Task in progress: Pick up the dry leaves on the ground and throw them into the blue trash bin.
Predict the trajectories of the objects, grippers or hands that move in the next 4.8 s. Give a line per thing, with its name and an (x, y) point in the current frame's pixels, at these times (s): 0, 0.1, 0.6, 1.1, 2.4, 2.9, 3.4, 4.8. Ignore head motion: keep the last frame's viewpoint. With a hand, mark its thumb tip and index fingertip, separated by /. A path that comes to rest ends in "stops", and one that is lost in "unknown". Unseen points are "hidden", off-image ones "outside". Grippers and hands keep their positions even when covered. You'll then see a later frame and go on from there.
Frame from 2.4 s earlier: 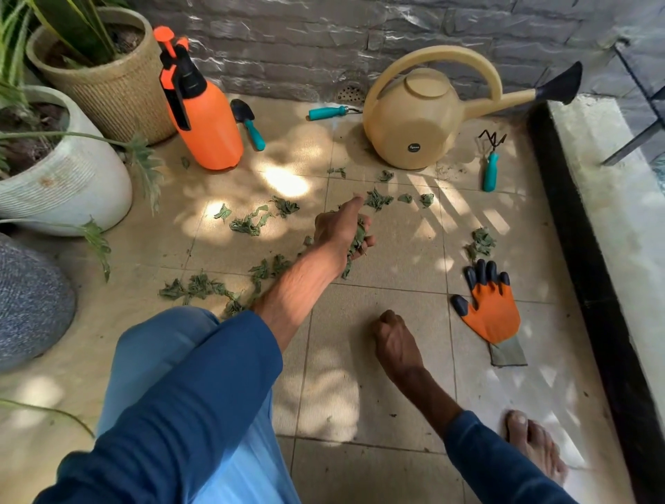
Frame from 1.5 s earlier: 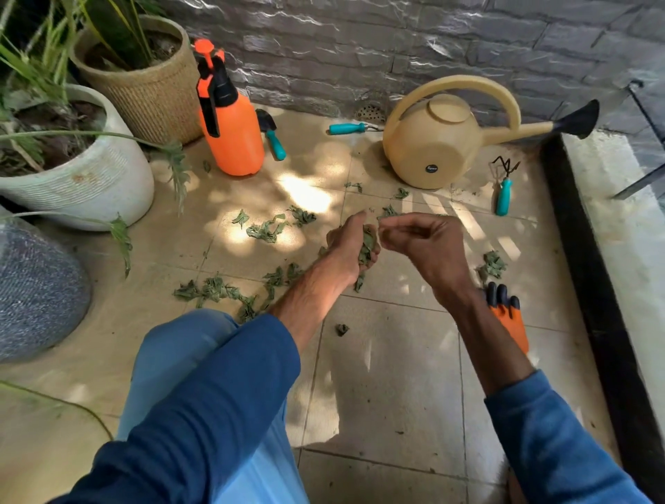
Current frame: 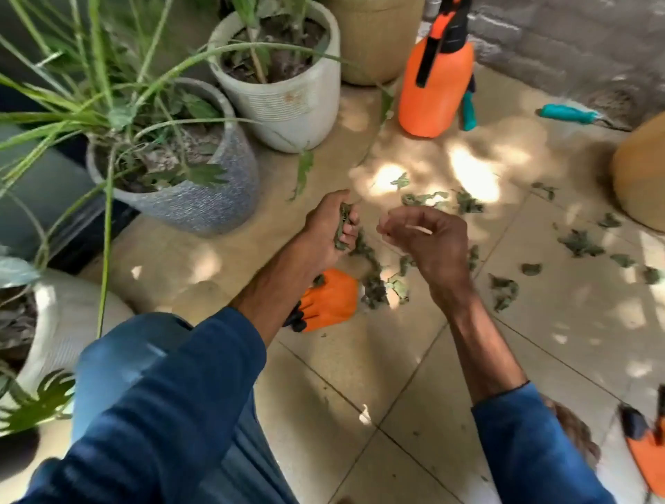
handful of dry leaves: (343, 225) (328, 233) (316, 211) (287, 176) (371, 174) (348, 176) (348, 183) (381, 206)
left hand: (351, 195)/(354, 208) (337, 204)/(340, 218) (323, 175)/(334, 190) (291, 147)/(293, 162) (368, 143)/(378, 169) (347, 154)/(353, 165) (351, 160)/(354, 167) (381, 181)/(404, 194)
right hand: (382, 228)/(384, 223) (358, 211)/(363, 205) (328, 194)/(320, 185) (314, 284)/(320, 284) (367, 212)/(361, 212) (379, 262)/(374, 249) (371, 277)/(368, 272) (396, 199)/(387, 184)

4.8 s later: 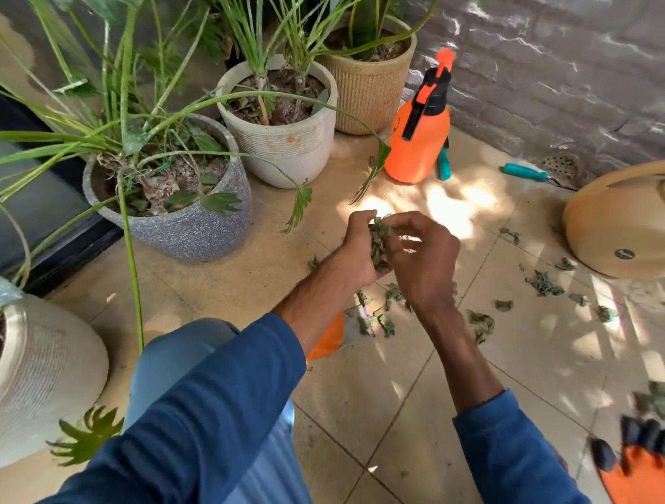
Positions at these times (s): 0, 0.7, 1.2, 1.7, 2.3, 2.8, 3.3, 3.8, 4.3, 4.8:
handful of dry leaves: (376, 241) (374, 266) (379, 260) (376, 237) (378, 239) (378, 236) (378, 236) (359, 227) (342, 228) (342, 229)
small bunch of dry leaves: (382, 312) (382, 312) (382, 312) (382, 319) (376, 319) (384, 321) (378, 318) (371, 316) (356, 295) (386, 291)
left hand: (376, 219)/(399, 231) (379, 228)/(389, 245) (389, 228)/(397, 244) (380, 219)/(382, 232) (383, 222)/(387, 234) (381, 220)/(386, 232) (382, 219)/(386, 231) (363, 208)/(366, 218) (348, 207)/(351, 218) (347, 206)/(352, 219)
right hand: (393, 236)/(386, 221) (385, 259)/(366, 255) (386, 245)/(380, 237) (384, 327)/(394, 320) (387, 315)/(381, 306) (401, 325)/(398, 312) (391, 324)/(388, 320) (375, 326)/(374, 317) (362, 300)/(358, 293) (382, 301)/(390, 287)

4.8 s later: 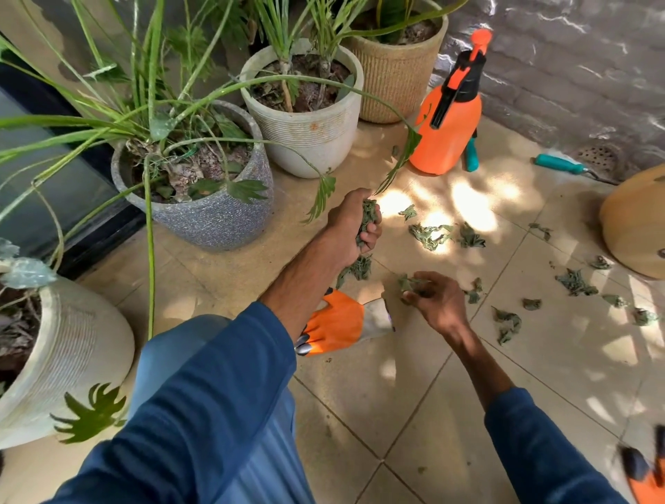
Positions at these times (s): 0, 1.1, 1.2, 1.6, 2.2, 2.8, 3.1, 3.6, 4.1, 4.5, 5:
handful of dry leaves: (367, 219) (389, 221) (390, 223) (403, 225) (410, 227) (413, 227) (410, 234) (445, 289) hidden hidden hidden
small bunch of dry leaves: (409, 285) (405, 298) (407, 295) (450, 294) (428, 300) (432, 299) (447, 283) (461, 289) outside hidden hidden
left hand: (372, 196)/(378, 210) (395, 199)/(397, 211) (396, 200)/(396, 212) (409, 202)/(411, 215) (416, 207)/(418, 219) (418, 207)/(420, 221) (418, 211)/(420, 228) (442, 268)/(453, 282) unknown
right hand: (404, 295)/(412, 281) (417, 298)/(413, 295) (419, 299)/(410, 293) (466, 302)/(468, 290) (443, 314)/(436, 303) (448, 308)/(440, 298) (458, 291)/(453, 279) (485, 299)/(474, 279) unknown

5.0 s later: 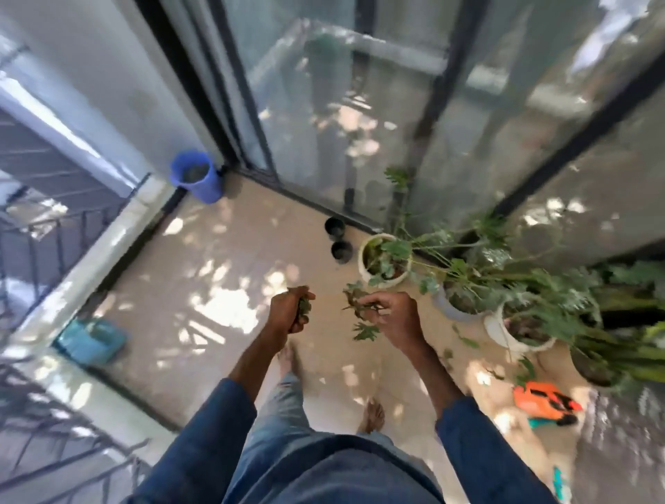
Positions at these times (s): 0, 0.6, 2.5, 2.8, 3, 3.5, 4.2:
handful of dry leaves: (302, 308) (155, 233) (189, 171) (192, 171) (192, 171) (192, 171) hidden
small bunch of dry leaves: (359, 302) (194, 218) (204, 168) (198, 170) (198, 170) (198, 170) hidden
left hand: (308, 290)/(314, 300) (155, 217)/(165, 227) (195, 207)/(200, 212) (169, 147)/(173, 161) (168, 151)/(163, 162) (223, 172)/(219, 182) (308, 303)/(297, 302)
right hand: (365, 315)/(360, 305) (182, 217)/(176, 209) (197, 161)/(199, 157) (193, 159)/(195, 157) (186, 159)/(190, 158) (226, 181)/(228, 179) (299, 333)/(306, 329)

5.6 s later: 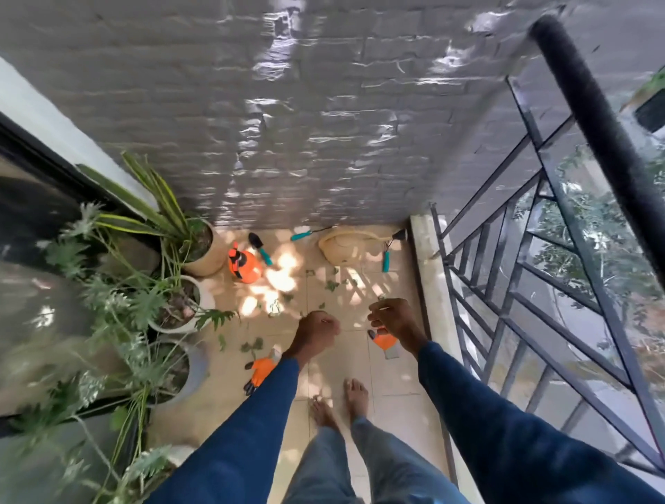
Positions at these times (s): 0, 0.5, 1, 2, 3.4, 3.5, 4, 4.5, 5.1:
clump of dry green leaves: (380, 303) (380, 303) (380, 303) (377, 300) (381, 298) (376, 296) (361, 289) (357, 293) hidden
left hand: (332, 328)/(338, 334) (341, 327)/(347, 333) (352, 333)/(351, 337) (370, 292)/(370, 295) (357, 285)/(359, 295) (356, 287)/(359, 295) (360, 286)/(368, 296) (356, 285)/(361, 288) (333, 272)/(337, 276)
right hand: (380, 314)/(372, 315) (376, 318)/(374, 320) (375, 323)/(378, 326) (375, 301)/(373, 304) (380, 299)/(382, 298) (376, 298)/(379, 296) (363, 293)/(364, 290) (356, 295)/(353, 292) (337, 308)/(335, 308)

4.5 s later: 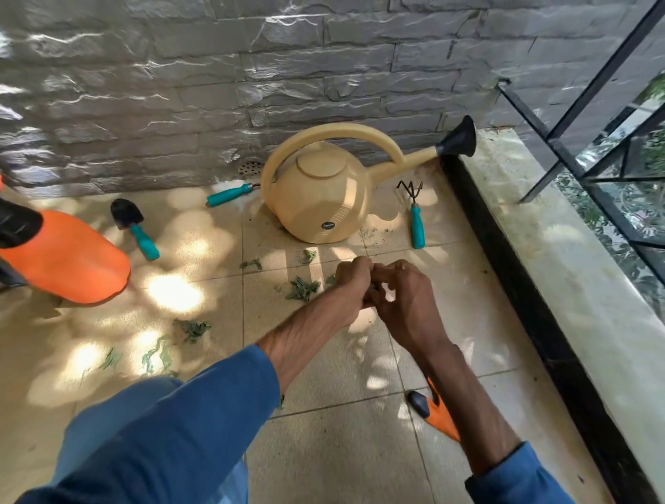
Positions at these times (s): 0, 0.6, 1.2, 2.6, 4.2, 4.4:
curled dry leaf: (275, 390) (275, 390) (277, 382) (213, 306) hidden hidden
small crumpled dry leaf: hidden hidden hidden hidden (66, 487) (88, 451)
left hand: (367, 267)/(382, 271) (299, 237)/(309, 241) (237, 270)/(249, 285) (197, 278)/(216, 283) outside outside
right hand: (372, 293)/(363, 284) (321, 342)/(314, 341) (275, 387)/(266, 383) (197, 316)/(185, 298) (94, 466)/(95, 471) (107, 432)/(116, 436)

